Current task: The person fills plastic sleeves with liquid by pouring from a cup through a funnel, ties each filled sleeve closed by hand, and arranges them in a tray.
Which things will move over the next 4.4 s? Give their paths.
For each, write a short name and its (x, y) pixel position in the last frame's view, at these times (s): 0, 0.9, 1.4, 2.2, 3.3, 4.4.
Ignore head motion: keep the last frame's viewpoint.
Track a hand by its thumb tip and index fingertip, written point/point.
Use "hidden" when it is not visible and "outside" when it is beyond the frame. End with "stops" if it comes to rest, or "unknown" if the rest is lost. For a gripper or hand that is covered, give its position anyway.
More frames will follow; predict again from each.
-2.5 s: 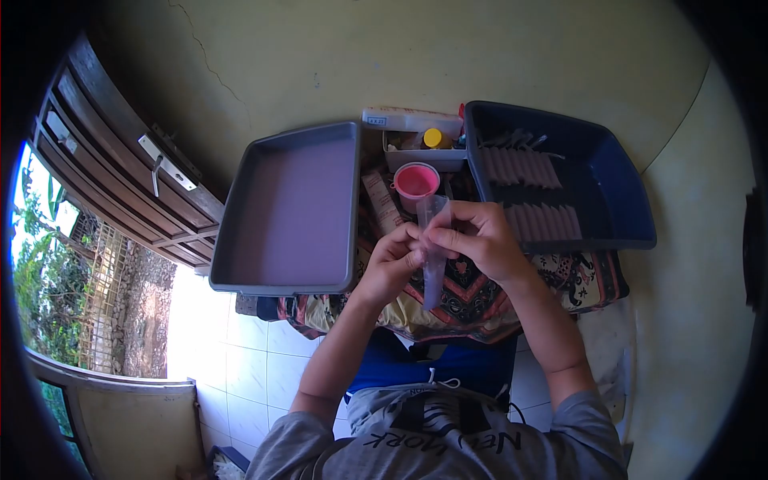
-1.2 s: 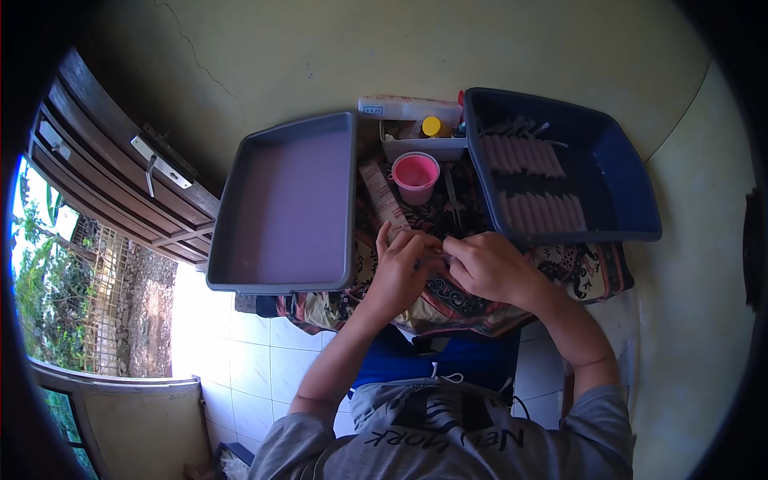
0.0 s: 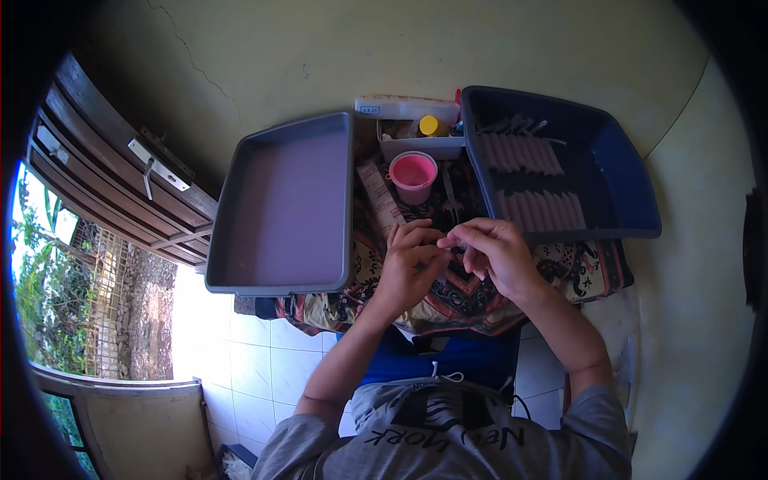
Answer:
purple filled plastic sleeve: (442, 259) (437, 262) (431, 272) stops
right hand: (464, 227)/(453, 237) (448, 248)/(455, 247) (442, 247)/(448, 252) (446, 257)/(454, 254) (451, 256)/(455, 249) (442, 258)/(443, 265)

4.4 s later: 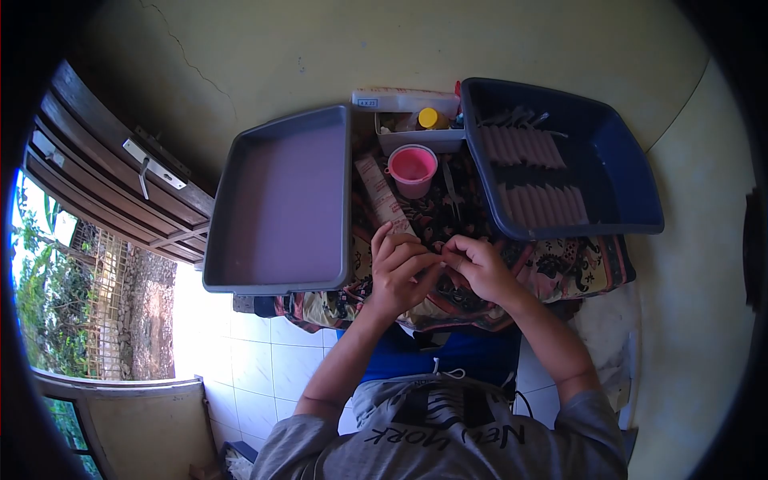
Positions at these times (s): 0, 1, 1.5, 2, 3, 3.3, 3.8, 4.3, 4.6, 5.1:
left hand: (436, 263)/(438, 256) (432, 260)/(430, 250) (430, 250)/(431, 248) (427, 248)/(427, 249) (430, 263)/(431, 267) (435, 255)/(438, 259) (426, 245)/(425, 249) (425, 246)/(428, 250) (423, 237)/(423, 241) (422, 240)/(422, 243)
right hand: (443, 254)/(444, 261) (447, 265)/(450, 254) (442, 267)/(442, 252) (438, 278)/(436, 265) (453, 302)/(446, 294) (443, 280)/(452, 271) (451, 287)/(440, 281) (448, 271)/(450, 264) (460, 282)/(447, 273) (439, 277)/(442, 271)

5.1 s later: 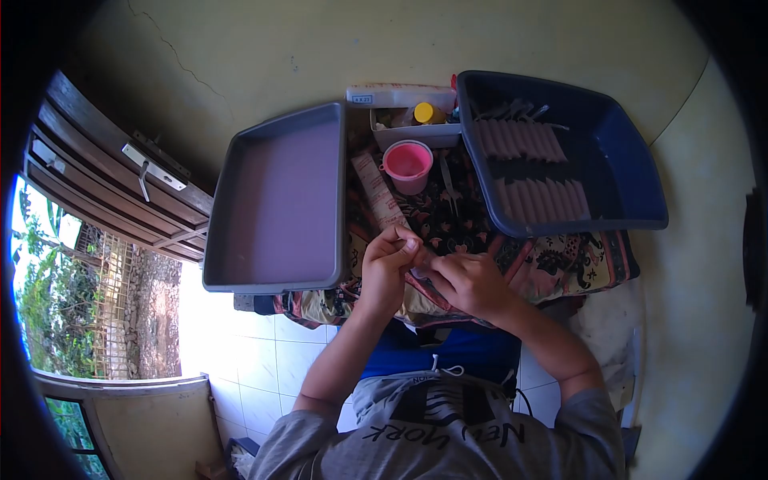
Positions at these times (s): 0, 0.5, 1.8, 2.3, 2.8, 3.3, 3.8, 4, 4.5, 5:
purple filled plastic sleeve: (420, 271) (433, 266) (431, 260) (422, 266) (443, 250) (495, 219) (562, 177) (578, 155) (580, 135) (566, 147)
left hand: (415, 238)/(415, 241) (422, 240)/(423, 243) (423, 228)/(421, 233) (399, 201)/(400, 181) (449, 283)/(435, 246) (492, 264)/(482, 223) (537, 209)/(530, 176) (564, 194)/(555, 166) (565, 153)/(566, 148) (558, 179)/(556, 169)
right hand: (432, 275)/(436, 269) (440, 269)/(449, 264) (432, 260)/(434, 255) (422, 268)/(428, 229) (446, 247)/(462, 229) (491, 240)/(495, 203) (557, 194)/(561, 170) (564, 170)/(567, 148) (580, 155)/(579, 151) (578, 167)/(571, 158)

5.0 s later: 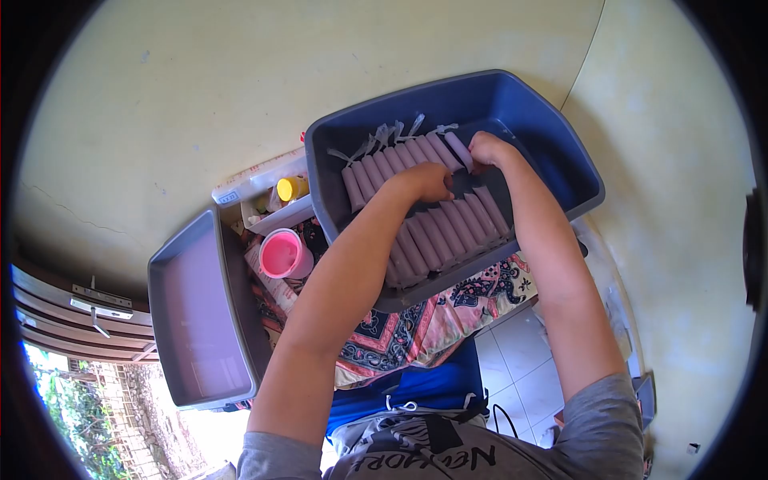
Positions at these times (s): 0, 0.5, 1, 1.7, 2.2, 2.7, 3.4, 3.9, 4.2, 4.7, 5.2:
empty clear plastic sleeve: hidden hidden hidden hidden hidden hidden hidden hidden (308, 329) (299, 350) (294, 409)
left hand: (451, 200)/(449, 185) (449, 197)/(443, 185) (448, 200)/(441, 190) (440, 189)/(438, 179) (367, 251)/(380, 252) (338, 374)/(337, 363) (310, 345)/(306, 326) (308, 342)/(307, 334) (304, 345)/(304, 336) (297, 351)/(297, 339) (292, 408)/(280, 382)
right hand: (480, 166)/(470, 158) (474, 164)/(461, 148) (471, 159)/(456, 145) (470, 158)/(459, 139) (455, 190)/(447, 173) (378, 372)/(370, 365) (321, 322)/(313, 315) (318, 329)/(309, 322) (316, 319)/(313, 315) (316, 341)/(315, 341) (291, 388)/(291, 385)

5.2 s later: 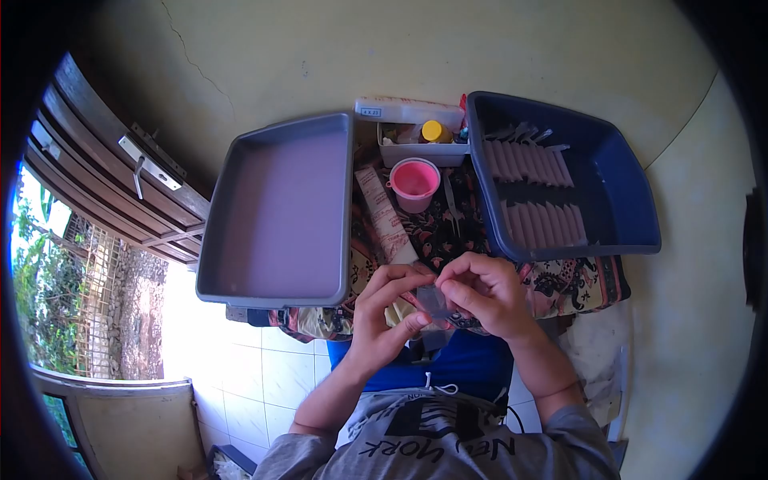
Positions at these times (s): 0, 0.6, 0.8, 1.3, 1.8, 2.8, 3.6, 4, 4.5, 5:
empty clear plastic sleeve: (433, 314) (421, 301) (423, 301) (416, 275) (421, 284) (402, 322) (405, 324) (411, 320) (383, 335) (292, 318)
pink funnel: (414, 179) (414, 177) (414, 178) (435, 169) (455, 215) (400, 255) (412, 257) (414, 256) (373, 283) (242, 271)
translucent plastic cup: (414, 200) (414, 200) (414, 200) (414, 200) (414, 200) (414, 200) (433, 177) (432, 194) (430, 207) (307, 216)
left hand: (437, 310)/(428, 280) (404, 285)/(405, 283) (410, 287)/(408, 283) (412, 268)/(410, 264) (420, 264)/(413, 260) (407, 284)/(406, 270) (414, 285)/(412, 270) (420, 281)/(420, 265) (384, 308)/(383, 290) (266, 291)/(266, 281)
right hand: (447, 288)/(443, 286) (418, 198)/(416, 187) (419, 189)/(416, 184) (453, 191)/(445, 183) (487, 236)/(477, 225) (447, 189)/(445, 203) (453, 224)/(462, 225) (461, 246)/(475, 242) (450, 270)/(468, 268) (329, 240)/(339, 237)

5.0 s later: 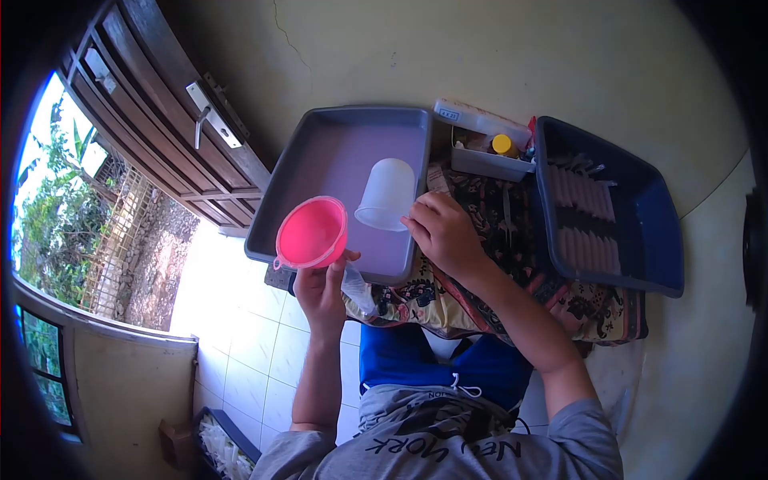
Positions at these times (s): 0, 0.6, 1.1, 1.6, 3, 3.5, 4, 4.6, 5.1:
pink funnel: (312, 234) (319, 224) (318, 223) (310, 221) (332, 211) (335, 210) (338, 211) (339, 212) (327, 214)
translucent plastic cup: (386, 196) (377, 210) (373, 200) (376, 192) hidden (388, 189) stops
left hand: (338, 257)/(337, 248) (341, 249)/(338, 236) (341, 250)/(337, 238) (335, 246)/(334, 237) (351, 239)/(352, 227) (355, 242)/(352, 228) (358, 242)/(353, 228) (357, 243)/(354, 231) (350, 243)/(349, 231)
right hand: (408, 222)/(419, 220) (394, 216)/(393, 218) (386, 198)/(393, 196) (396, 183)/(401, 190) unknown

